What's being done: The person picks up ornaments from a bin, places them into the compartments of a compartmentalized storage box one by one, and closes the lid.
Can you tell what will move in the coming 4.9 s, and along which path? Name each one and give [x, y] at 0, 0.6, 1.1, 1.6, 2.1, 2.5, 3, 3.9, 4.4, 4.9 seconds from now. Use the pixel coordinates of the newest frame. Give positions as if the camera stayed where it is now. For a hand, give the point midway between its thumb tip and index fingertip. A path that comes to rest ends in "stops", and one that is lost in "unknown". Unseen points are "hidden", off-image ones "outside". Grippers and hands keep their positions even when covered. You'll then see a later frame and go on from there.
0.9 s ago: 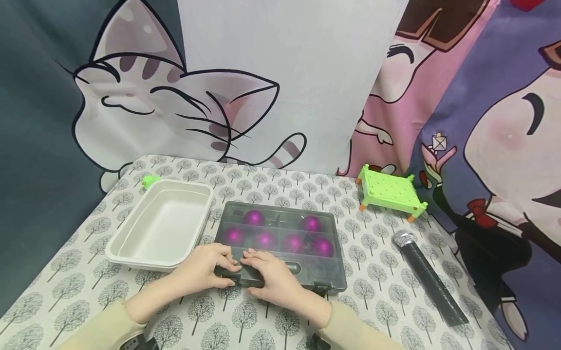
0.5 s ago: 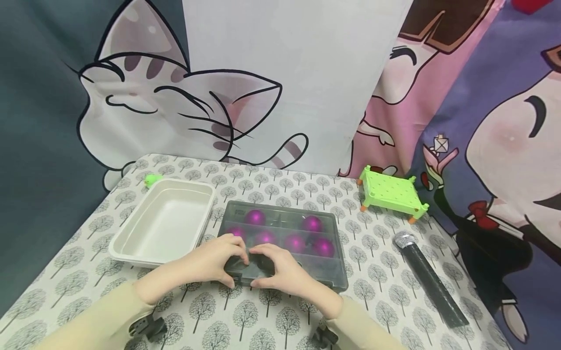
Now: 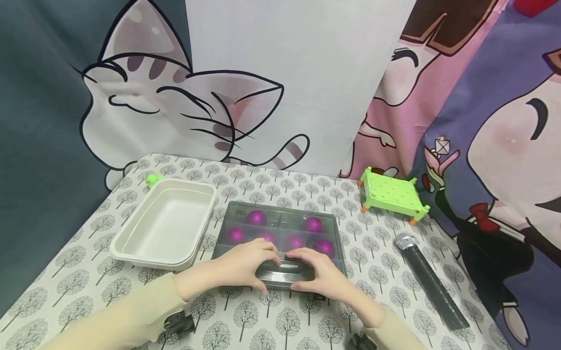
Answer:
left hand: [273, 281] [307, 291] [311, 291] [311, 295] [312, 295] [313, 295] [314, 296] [318, 293] [319, 291] unknown
right hand: [287, 271] [314, 278] [321, 283] stops

